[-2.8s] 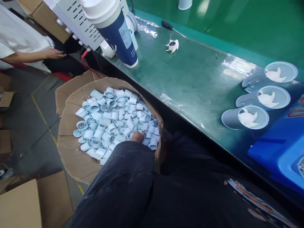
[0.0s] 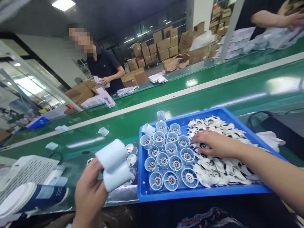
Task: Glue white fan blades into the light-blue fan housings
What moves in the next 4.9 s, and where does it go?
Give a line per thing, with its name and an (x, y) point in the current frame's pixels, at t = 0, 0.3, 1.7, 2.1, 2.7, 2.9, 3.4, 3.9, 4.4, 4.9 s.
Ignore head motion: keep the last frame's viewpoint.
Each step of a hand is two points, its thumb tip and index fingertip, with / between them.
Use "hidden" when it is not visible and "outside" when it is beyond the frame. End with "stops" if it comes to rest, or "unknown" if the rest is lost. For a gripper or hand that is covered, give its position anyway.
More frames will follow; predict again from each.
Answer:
bunch of light-blue fan housings: (114, 165) (174, 149) hidden hidden hidden hidden hidden hidden hidden hidden
light-blue fan housing: hidden hidden (168, 80) hidden outside outside (275, 167) (219, 147) (176, 169) (168, 168)
left hand: (111, 169)/(113, 158) (160, 147)/(172, 144) (167, 90)/(160, 84) (235, 179)/(208, 141) outside/(291, 169) outside/(289, 172) (282, 217)/(243, 157) (203, 208)/(191, 161) (192, 219)/(180, 168) (191, 209)/(177, 158)
right hand: (198, 149)/(190, 145) (202, 144)/(194, 139) outside unknown

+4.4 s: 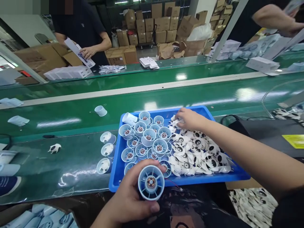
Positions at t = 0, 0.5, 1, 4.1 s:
light-blue fan housing: (151, 182) (152, 175) (146, 174) (162, 103)
left hand: (160, 217)/(157, 166) (160, 207)/(156, 155) (153, 203)/(151, 152) (250, 198)/(234, 166)
right hand: (177, 125)/(176, 120) (171, 130)/(172, 127) (171, 126)/(174, 124) unknown

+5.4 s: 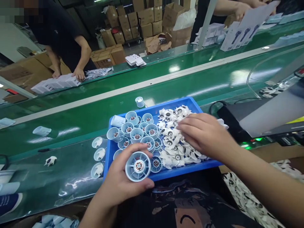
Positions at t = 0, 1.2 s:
light-blue fan housing: (138, 167) (157, 176)
left hand: (154, 183)/(147, 147) (174, 202)/(164, 160)
right hand: (176, 132)/(175, 130) (162, 145)/(158, 139)

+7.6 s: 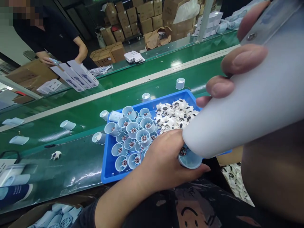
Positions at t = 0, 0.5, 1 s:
light-blue fan housing: (190, 156) (162, 159) (100, 162)
left hand: (206, 167)/(197, 149) (175, 177)/(166, 138) (100, 171)/(101, 146)

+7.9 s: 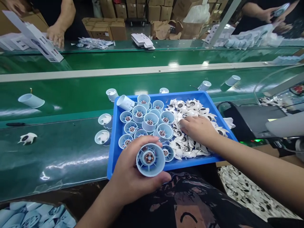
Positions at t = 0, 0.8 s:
light-blue fan housing: (150, 160) (167, 157)
left hand: (171, 177)/(160, 143) (174, 156)/(175, 142)
right hand: (183, 127)/(182, 126) (172, 153)/(166, 153)

